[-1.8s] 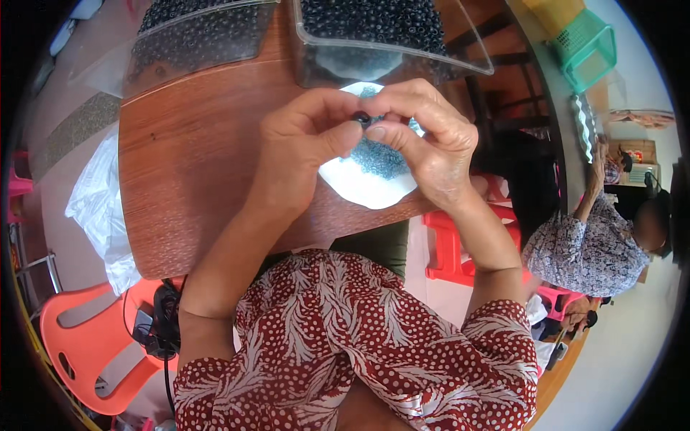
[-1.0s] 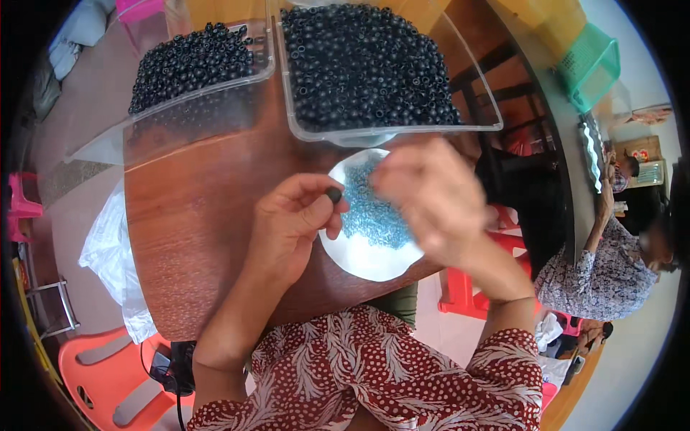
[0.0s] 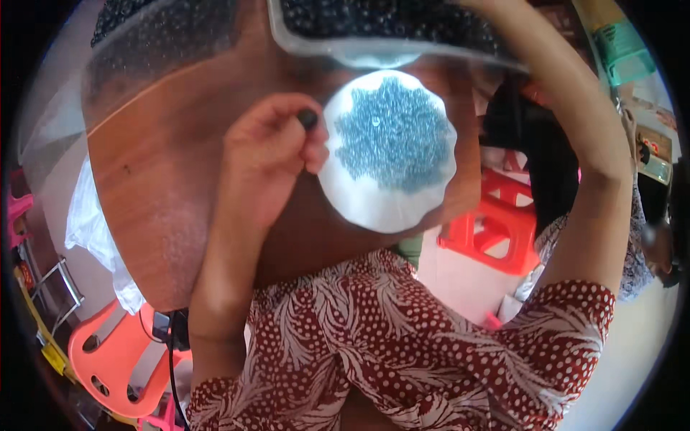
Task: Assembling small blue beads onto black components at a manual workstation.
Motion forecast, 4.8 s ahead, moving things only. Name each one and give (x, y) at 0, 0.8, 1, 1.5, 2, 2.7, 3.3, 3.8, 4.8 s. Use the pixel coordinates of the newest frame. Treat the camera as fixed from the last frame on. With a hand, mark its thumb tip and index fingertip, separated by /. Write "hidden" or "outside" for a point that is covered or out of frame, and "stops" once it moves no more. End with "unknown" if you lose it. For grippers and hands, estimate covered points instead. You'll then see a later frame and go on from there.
round black bead housing: (307, 119) (275, 106) (275, 106) (276, 105) (280, 109) (352, 159) (349, 151) (342, 144) (342, 145)
small clear blue bead: hidden hidden hidden hidden hidden (374, 174) (358, 163) (351, 170) (354, 169)
left hand: (277, 131)/(292, 112) (263, 110)/(280, 100) (263, 112)/(280, 101) (263, 112)/(279, 101) (268, 114)/(284, 103) (345, 166)/(351, 148) (344, 165)/(346, 145) (341, 152)/(341, 139) (346, 155)/(340, 139)
right hand: outside (362, 178)/(352, 172) (371, 178)/(362, 169) (369, 183)/(364, 178) (375, 177)/(372, 176) (385, 181)/(392, 166) (364, 171)/(367, 157) (358, 176)/(364, 168) (362, 177)/(367, 168)

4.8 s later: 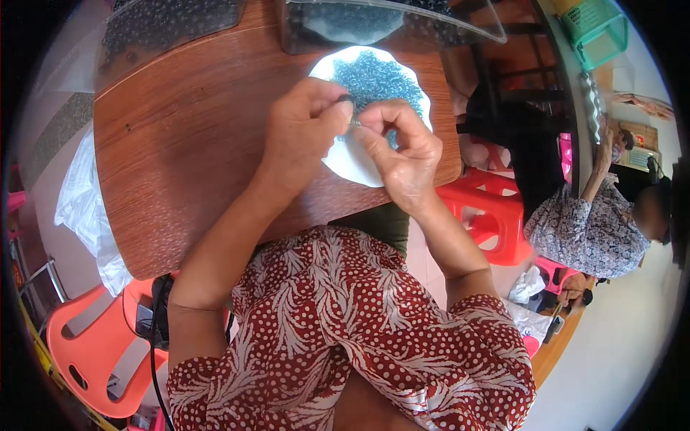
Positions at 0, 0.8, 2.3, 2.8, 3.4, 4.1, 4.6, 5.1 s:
round black bead housing: (345, 100) (341, 104) (274, 88) (290, 94) (354, 119) (353, 128) (338, 113) (310, 99)
small clear blue bead: (355, 123) (353, 128) hidden hidden (361, 123) hidden hidden (311, 100)
left hand: (348, 107)/(344, 96) (344, 107)/(342, 99) (270, 93)/(268, 81) (284, 95)/(287, 87) (342, 120)/(353, 109) (345, 130)/(354, 122) (330, 106)/(341, 106) (296, 87)/(315, 94)
right hand: (362, 132)/(367, 121) (365, 135)/(369, 125) (382, 150)/(386, 144) (374, 132)/(378, 121) (369, 135)/(375, 124) (356, 135)/(368, 120) (346, 116)/(359, 109) outside

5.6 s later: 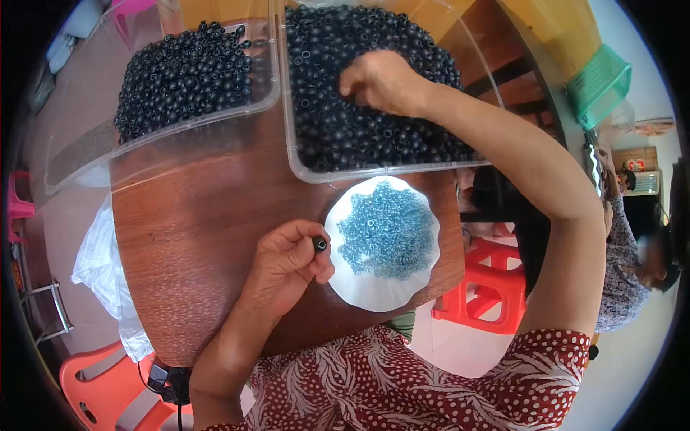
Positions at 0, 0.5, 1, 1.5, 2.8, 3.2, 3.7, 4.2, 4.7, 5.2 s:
round black bead housing: (319, 244) (319, 243) (314, 231) (344, 257) (379, 305) (381, 308) (384, 305) (384, 305) (370, 312) (350, 321)
small clear blue bead: (321, 245) (321, 244) (316, 230) (347, 258) hidden hidden hidden hidden hidden hidden
small black insert: hidden hidden hidden (401, 261) (391, 315) (391, 312) (391, 310) (390, 306) hidden hidden
left hand: (308, 241)/(321, 235) (305, 242)/(321, 232) (307, 229)/(322, 224) (328, 252)/(347, 249) (365, 303)/(380, 294) (371, 309)/(382, 299) (375, 301)/(385, 292) (376, 299)/(387, 298) (375, 299)/(380, 296) (339, 323)/(342, 301)
right hand: (358, 90)/(347, 89) (355, 102)/(351, 97) (380, 87)/(376, 80) (405, 272)/(407, 259) (391, 321)/(401, 312) (392, 318)/(397, 310) (396, 312)/(399, 299) (393, 314)/(381, 291) (381, 307)/(377, 303) (395, 333)/(386, 309)

